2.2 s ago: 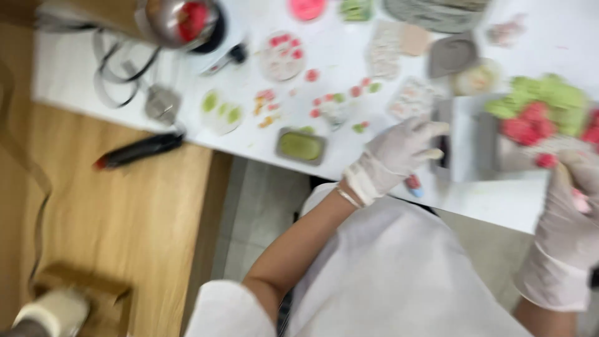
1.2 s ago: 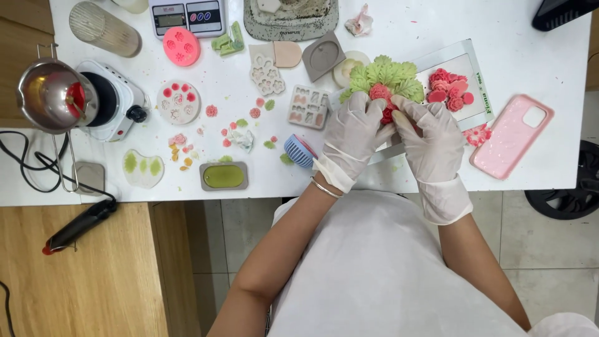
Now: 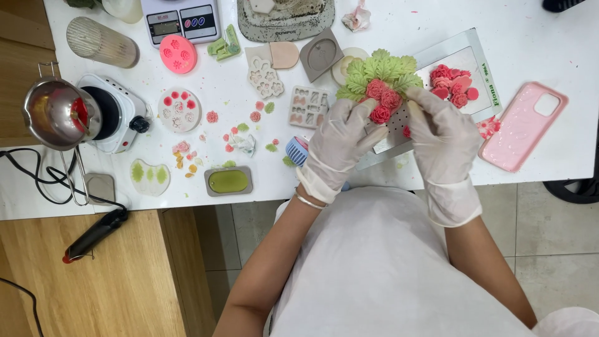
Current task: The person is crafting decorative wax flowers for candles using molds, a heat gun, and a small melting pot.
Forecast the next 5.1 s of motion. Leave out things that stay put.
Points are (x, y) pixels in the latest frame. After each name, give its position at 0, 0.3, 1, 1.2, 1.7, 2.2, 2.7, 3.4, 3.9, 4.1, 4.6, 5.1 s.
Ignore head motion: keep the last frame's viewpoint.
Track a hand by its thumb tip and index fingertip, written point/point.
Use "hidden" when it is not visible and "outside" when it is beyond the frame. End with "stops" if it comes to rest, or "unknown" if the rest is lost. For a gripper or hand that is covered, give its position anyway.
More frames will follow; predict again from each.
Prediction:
left hand: (385, 131)/(372, 103) (360, 133)/(348, 104) (363, 113)/(338, 93) (345, 93)/(304, 66) (355, 87)/(350, 60) (359, 90)/(352, 60) (365, 100)/(347, 55) (366, 105)/(353, 58) (369, 103)/(353, 56) (371, 103)/(355, 56) (371, 103)/(352, 58) (371, 101)/(337, 44)
right hand: (409, 103)/(414, 94) (403, 122)/(411, 112) (369, 118)/(388, 110) (370, 119)/(390, 111) (360, 119)/(376, 100) (367, 115)/(379, 103) (372, 120)/(392, 100) (377, 122)/(388, 101) (379, 122)/(388, 100) (380, 122)/(390, 99) (380, 124)/(387, 104) (448, 96)/(450, 84)

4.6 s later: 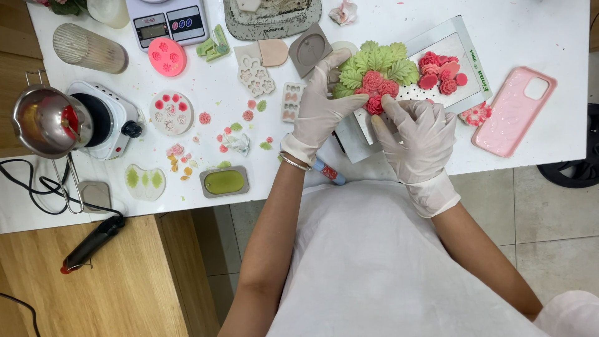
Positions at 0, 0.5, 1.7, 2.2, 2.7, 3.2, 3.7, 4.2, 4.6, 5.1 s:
steel melting pot: (49, 122) (49, 122) (49, 122) (49, 122) (49, 122) (49, 122) (49, 122) (15, 150) (31, 144) (44, 139)
long gold spoon: hidden hidden hidden (57, 141) (57, 141) (57, 141) (57, 141) (50, 138) (75, 149) (79, 147)
left hand: (367, 98)/(346, 53) (367, 96)/(330, 40) (345, 73)/(347, 58) (310, 114)/(292, 87) (167, 212)/(153, 204) (83, 235)/(46, 243) (100, 187)/(66, 184) (99, 187)/(105, 186) stops
right hand: (377, 119)/(384, 98) (444, 87)/(445, 75) (392, 117)/(399, 46) (408, 103)/(421, 72) (473, 80)/(471, 80) (281, 162)/(276, 160) (98, 171)/(99, 131) (53, 140)/(56, 131) (79, 144)/(78, 146) (83, 143)/(85, 142)

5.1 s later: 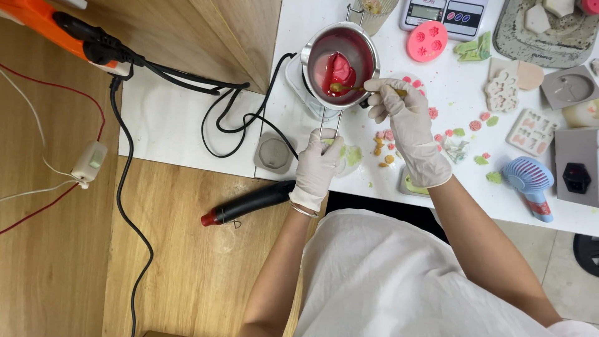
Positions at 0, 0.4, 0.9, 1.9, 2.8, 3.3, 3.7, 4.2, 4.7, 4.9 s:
steel melting pot: (341, 66) (341, 65) (356, 55) stops
long gold spoon: (367, 90) (378, 90) (465, 97) outside outside outside outside outside outside outside
red wax rose: hidden hidden hidden outside (598, 194) (595, 189) (583, 187) stops
left hand: (343, 141)/(335, 135) (345, 141)/(336, 135) (342, 141)/(313, 113) outside outside outside outside outside outside outside
right hand: (386, 89)/(372, 87) (405, 85)/(389, 85) (509, 102)/(488, 94) outside outside outside outside outside outside outside

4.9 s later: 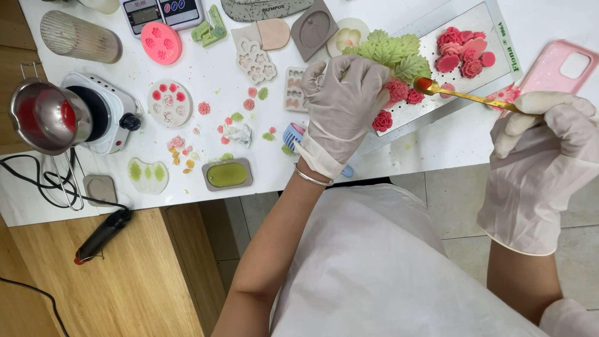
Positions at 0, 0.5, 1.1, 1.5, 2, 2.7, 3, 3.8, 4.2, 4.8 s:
steel melting pot: (46, 116) (46, 116) (46, 116) (46, 116) (46, 116) (68, 135) (63, 136) stops
long gold spoon: (481, 99) (445, 86) (400, 95) (401, 97) (296, 91) (88, 125) (72, 127) (133, 110) (133, 110) (57, 134)
pink wax rose: (371, 77) (334, 67) (353, 67) (349, 67) (205, 145) (122, 181) (115, 180) (116, 176) (117, 178) (111, 180)
left hand: (386, 91)/(382, 76) (330, 77)/(320, 60) (349, 73)/(340, 55) (344, 75)/(337, 56) (198, 157)/(199, 142) (120, 187)/(119, 182) (116, 187)/(116, 182) (121, 182)/(121, 176) stops
right hand: (559, 117)/(522, 126) (496, 92)/(472, 93) (428, 118)/(417, 108) (426, 122)/(418, 113) (340, 88)/(323, 97) (67, 124)/(73, 127) (58, 126)/(56, 129) (151, 121)/(160, 109) (169, 121)/(173, 128) (55, 114)/(63, 119)

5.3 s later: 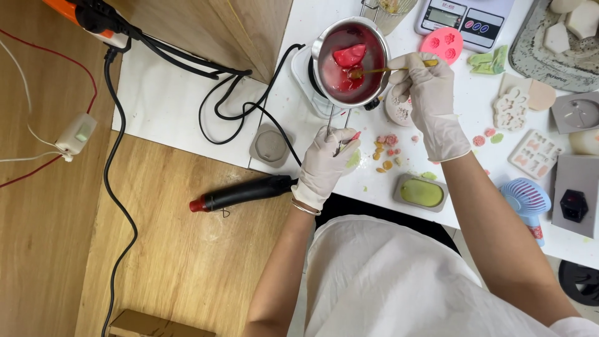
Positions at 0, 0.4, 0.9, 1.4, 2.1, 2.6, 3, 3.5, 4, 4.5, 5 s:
long gold spoon: (386, 69) (385, 62) (363, 78) (363, 78) (363, 78) (363, 78) (363, 78) (359, 62) (360, 73) (362, 75) (353, 78)
black heat gun with red nozzle: (243, 192) (243, 192) (243, 192) (244, 194) (214, 238) (248, 110) (296, 53) (292, 41) stops
pink wax rose: (356, 136) (358, 129) (366, 220) (375, 177) (365, 174) stops
left hand: (358, 145)/(352, 134) (356, 140)/(351, 130) (360, 224)/(356, 216) (281, 203)/(258, 176) (249, 232)/(211, 214) (283, 73)/(198, 62) (330, 37)/(277, 18) (327, 29)/(264, 9) (325, 28)/(258, 4) (325, 30)/(266, 11) (327, 32)/(268, 13)
right hand: (409, 54)/(393, 67) (400, 54)/(388, 56) (374, 208)/(364, 198) (373, 169)/(372, 163) (397, 178)/(397, 170) (417, 188)/(415, 178) (393, 111)/(417, 83) (352, 65)/(349, 56) (368, 85)/(358, 74) (377, 83)/(369, 76) (368, 86)/(357, 79)

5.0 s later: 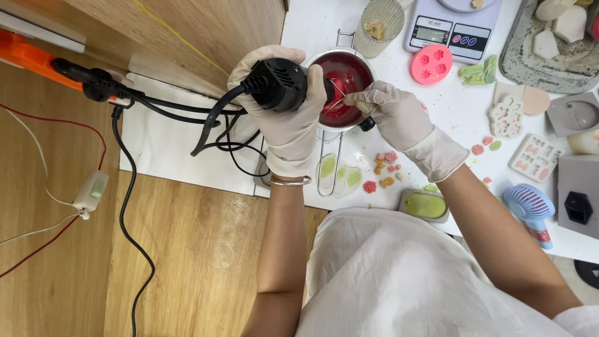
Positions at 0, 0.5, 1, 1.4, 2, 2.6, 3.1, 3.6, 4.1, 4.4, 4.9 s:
long gold spoon: (348, 100) (343, 102) (341, 105) (347, 96) (341, 99) (339, 98) (339, 99) (345, 92) (349, 86) (349, 87) (376, 86)
left hand: (320, 68)/(265, 59) (320, 66)/(271, 62) (319, 66)/(267, 59) (320, 68)/(266, 62) (317, 69)/(275, 71) (318, 68)/(273, 70) (317, 66)/(258, 64) stops
right hand: (363, 105)/(352, 100) (358, 107)/(347, 99) (350, 110)/(342, 104) (360, 98)/(352, 93) (354, 96)/(346, 88) (363, 101)/(351, 97) (345, 100)/(342, 92) (360, 88)/(354, 82) (357, 87)/(354, 82) (360, 80)/(357, 92) (395, 64)/(384, 69)

